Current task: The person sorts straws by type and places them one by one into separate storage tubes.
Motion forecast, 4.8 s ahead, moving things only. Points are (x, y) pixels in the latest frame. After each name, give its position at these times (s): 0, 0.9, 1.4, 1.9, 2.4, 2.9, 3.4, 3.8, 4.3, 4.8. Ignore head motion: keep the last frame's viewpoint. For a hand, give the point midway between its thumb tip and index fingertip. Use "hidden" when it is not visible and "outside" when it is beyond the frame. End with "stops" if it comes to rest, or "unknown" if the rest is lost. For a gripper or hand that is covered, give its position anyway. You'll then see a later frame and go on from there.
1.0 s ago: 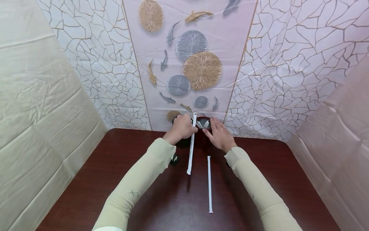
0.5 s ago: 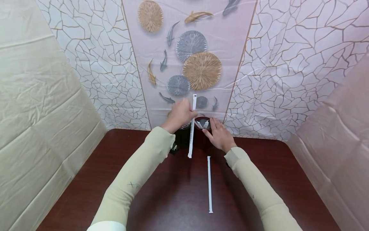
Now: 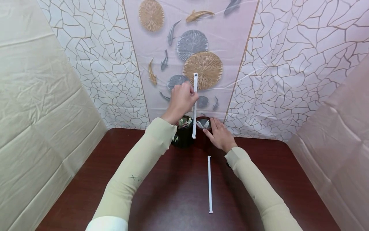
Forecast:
white paper-wrapped straw: (195, 106) (199, 91) (199, 118) hidden hidden hidden hidden hidden hidden hidden
left hand: (197, 96) (200, 85) (201, 101) (196, 101) (194, 120) (200, 142) (203, 158) (207, 166) (212, 168) (213, 168)

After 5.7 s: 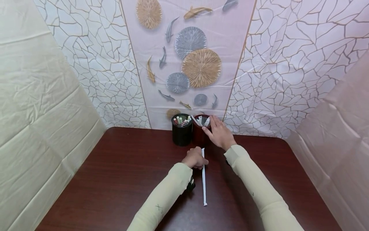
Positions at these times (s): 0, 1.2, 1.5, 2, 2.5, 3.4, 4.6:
white paper-wrapped straw: (204, 177) (192, 151) (192, 136) (192, 104) (192, 81) (198, 89) (195, 119)
left hand: (207, 161) (198, 135) (198, 123) (193, 96) (195, 75) (200, 85) (190, 100)

